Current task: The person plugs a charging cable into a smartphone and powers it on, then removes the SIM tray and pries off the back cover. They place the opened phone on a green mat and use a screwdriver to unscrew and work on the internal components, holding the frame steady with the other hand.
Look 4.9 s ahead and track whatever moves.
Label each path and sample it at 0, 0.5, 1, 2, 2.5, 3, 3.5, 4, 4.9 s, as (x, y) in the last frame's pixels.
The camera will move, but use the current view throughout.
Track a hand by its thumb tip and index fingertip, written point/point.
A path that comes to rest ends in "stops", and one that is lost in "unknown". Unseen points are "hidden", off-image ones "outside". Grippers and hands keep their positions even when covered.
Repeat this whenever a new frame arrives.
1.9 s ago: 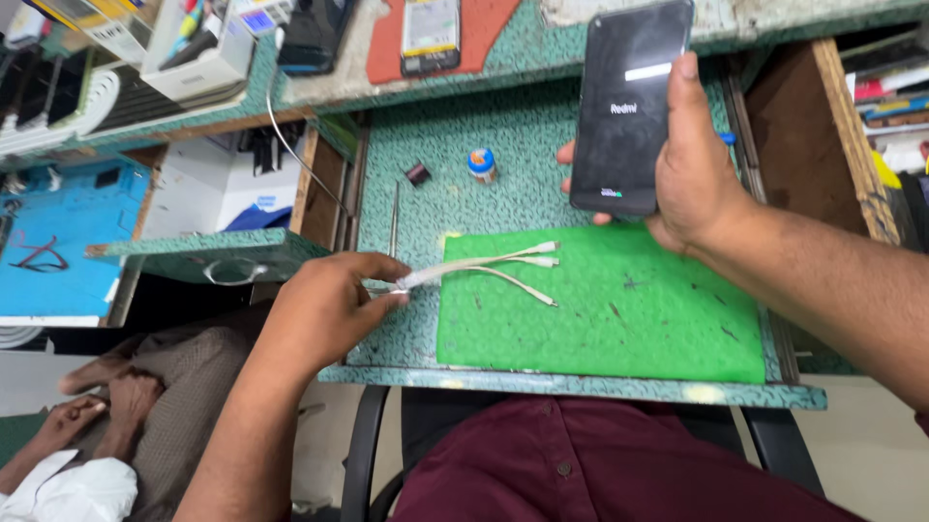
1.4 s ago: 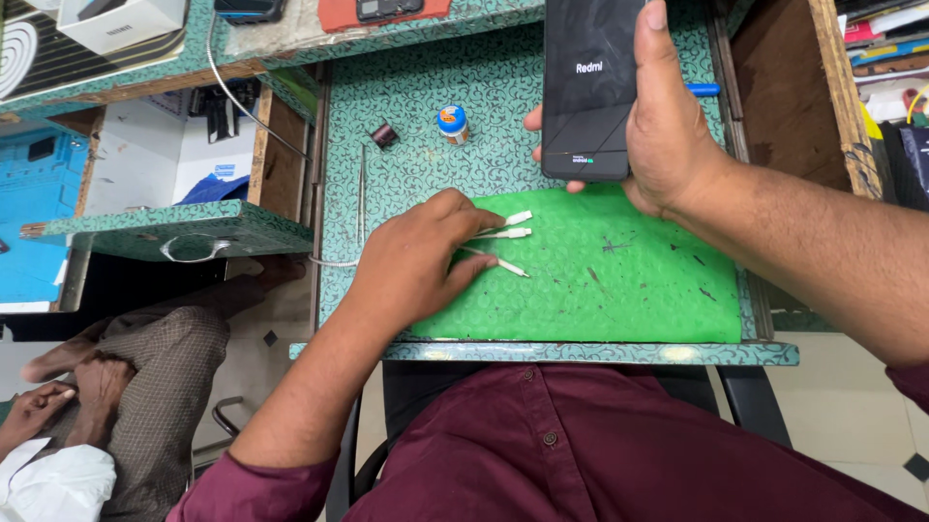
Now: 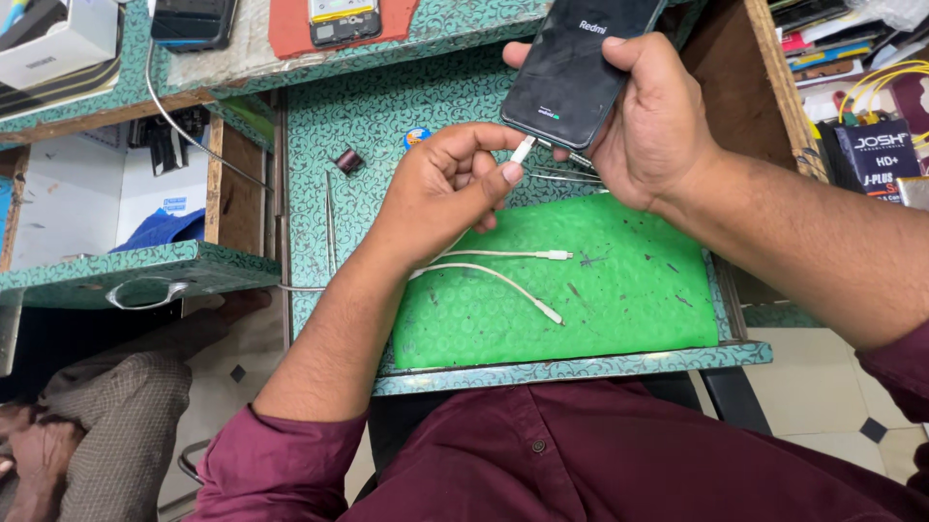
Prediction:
black Redmi smartphone: (584, 46) (581, 49) (579, 45) (570, 61) (558, 91) (556, 89) (551, 100) (482, 55) (283, 43)
white three-headed charging cable: (453, 258) (445, 260) (442, 252) (427, 257) (443, 274) (443, 275) (447, 280) (411, 277) (305, 242)
left hand: (516, 173)/(525, 148) (518, 170)/(524, 148) (500, 154)/(504, 139) (500, 147)/(499, 157) (498, 142)/(511, 146) (495, 141)/(513, 142) (503, 150)/(515, 123) (446, 109)/(455, 79) (226, 58)/(267, 42)
right hand: (616, 34)/(551, 18) (595, 58)/(565, 20) (574, 66)/(556, 47) (558, 83)/(530, 70) (568, 119)/(521, 85) (583, 117)/(528, 86) (587, 128)/(547, 111) (569, 114)/(520, 87) (553, 95)/(513, 87)

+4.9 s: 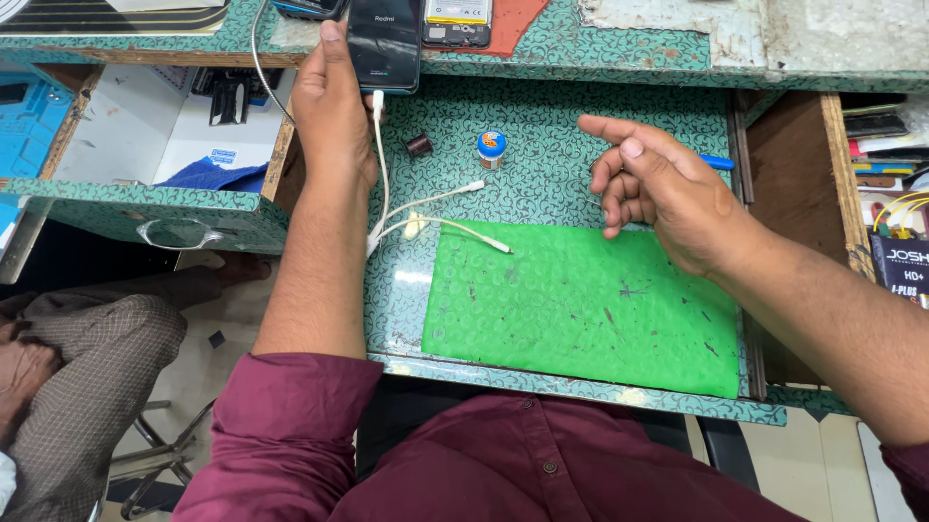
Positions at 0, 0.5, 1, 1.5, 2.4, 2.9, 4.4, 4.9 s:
black Redmi smartphone: (385, 32) (385, 20) stops
white three-headed charging cable: (395, 216) (377, 185) (359, 178) stops
small dark wire spool: (418, 146) (418, 146) (418, 146) (446, 140) (496, 127) (494, 138) (562, 185) (585, 185)
small jar with blue lid: (492, 149) (492, 149) (492, 149) (492, 149) (492, 149) (500, 150) (575, 221) (586, 221)
left hand: (327, 32)/(367, 27) (358, 52)/(343, 14) (351, 44)/outside (438, 140)/(457, 123) (493, 150)/(509, 103) (509, 164)/(503, 122) (585, 236)/(575, 200) (592, 238)/(609, 170)
right hand: (630, 141)/(587, 125) (629, 141)/(585, 129) (626, 141)/(581, 134) (623, 142)/(577, 143) (619, 146)/(572, 153) (619, 147)/(571, 158) (557, 269)/(544, 149) (555, 264)/(553, 173)

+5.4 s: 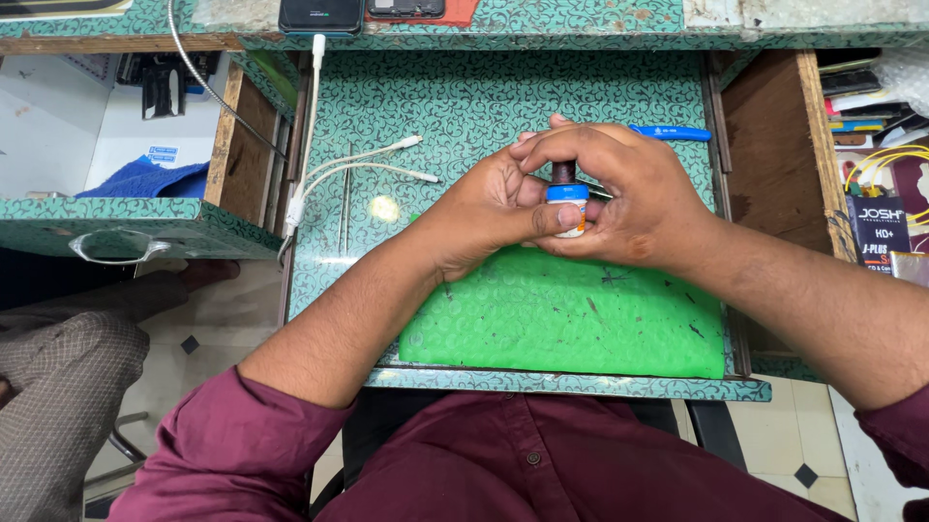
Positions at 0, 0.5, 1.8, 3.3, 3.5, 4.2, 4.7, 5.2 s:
small jar with blue lid: (568, 209) (573, 214) hidden hidden hidden hidden hidden outside
left hand: (570, 213)/(585, 157) (575, 195)/(599, 174) outside outside outside/(9, 6) unknown
right hand: (534, 234)/(530, 162) (541, 247)/(534, 158) (551, 224)/(527, 202) (558, 215)/(540, 204) (560, 215)/(544, 209) (559, 234)/(545, 208) (547, 248)/(528, 218) (531, 247)/(512, 214)

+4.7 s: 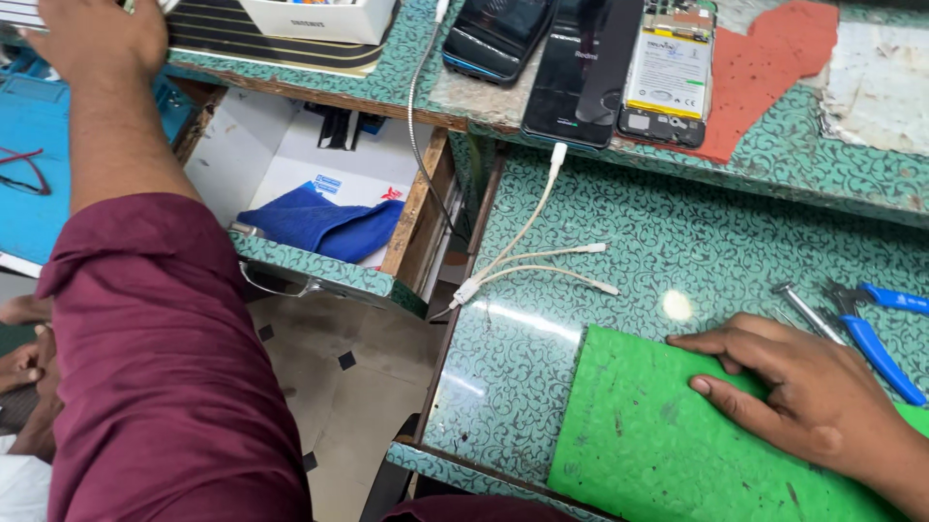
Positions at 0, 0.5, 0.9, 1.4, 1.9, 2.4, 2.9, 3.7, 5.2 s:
smartphone with light green frame: hidden outside (125, 7) (561, 88) (834, 279) (833, 305) (853, 323) (873, 327) (816, 290)
right hand: (700, 388)/(679, 343) (686, 385)/(664, 337) (673, 389)/(650, 337) (691, 384)/(665, 345) (844, 332)/(780, 238) (863, 362)/(775, 246) (865, 389)/(783, 253) (899, 385)/(803, 248) (904, 292)/(770, 260)

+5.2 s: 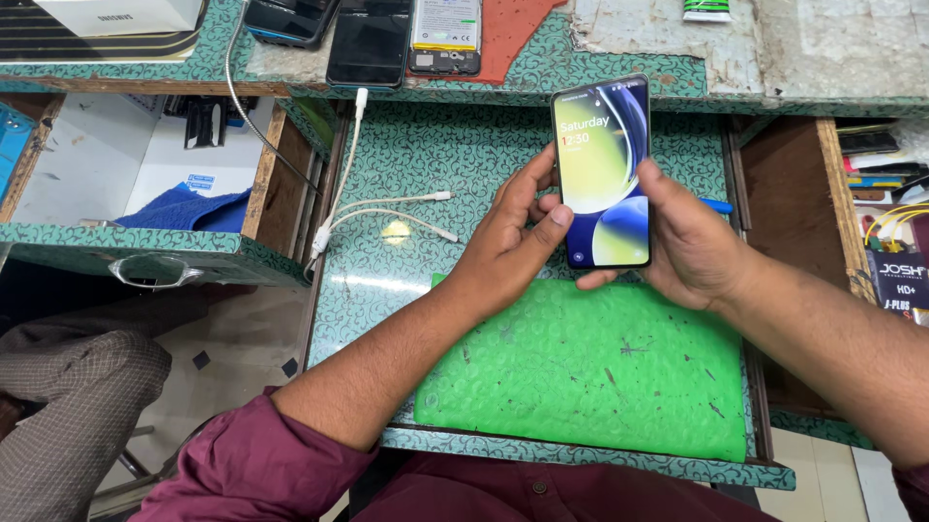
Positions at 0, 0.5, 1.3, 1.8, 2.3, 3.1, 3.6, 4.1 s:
smartphone with light green frame: (602, 174) (606, 165) (603, 163) (609, 160) (606, 154) (617, 168) (624, 165) (614, 185)
left hand: (566, 212)/(556, 143) (575, 217)/(552, 138) (558, 224)/(550, 141) (561, 233)/(555, 142) (561, 224)/(549, 135) (571, 225)/(564, 141) (567, 225)/(567, 145) (548, 193)/(550, 136)
right hand: (648, 156)/(574, 161) (625, 225)/(590, 157) (637, 187)/(600, 145) (618, 194)/(612, 152) (668, 143)/(603, 145) (673, 149)/(580, 174) (685, 141)/(586, 169) (679, 156)/(572, 181)

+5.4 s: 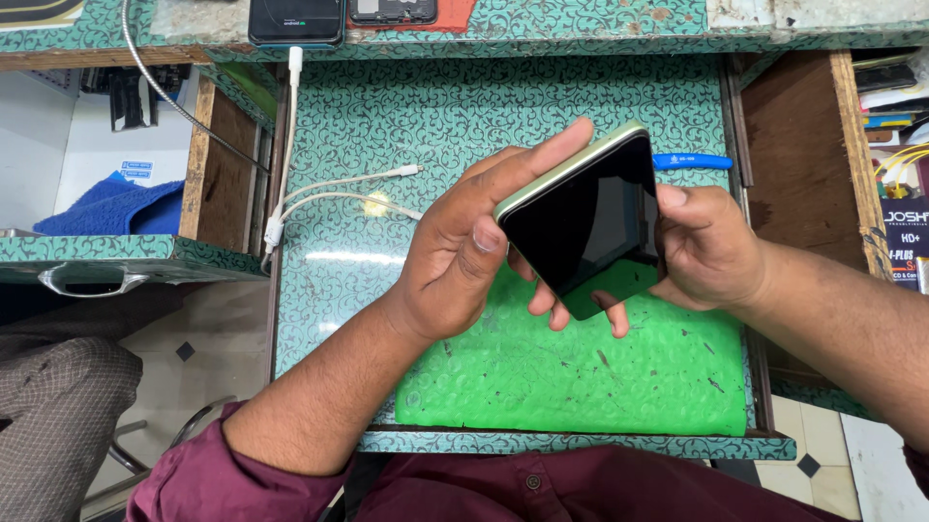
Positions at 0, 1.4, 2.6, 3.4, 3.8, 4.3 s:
smartphone with light green frame: (588, 220) (580, 216) (558, 201) (539, 191) (557, 189) (567, 175)
left hand: (486, 239)/(574, 134) (480, 195)/(531, 109) (450, 134)/(485, 146) (438, 129)/(471, 124) (456, 133)/(483, 99) (473, 146)/(502, 96)
right hand: (670, 178)/(537, 237) (645, 161)/(541, 238) (626, 138)/(520, 219) (616, 145)/(499, 213) (638, 147)/(521, 218) (641, 147)/(531, 195)

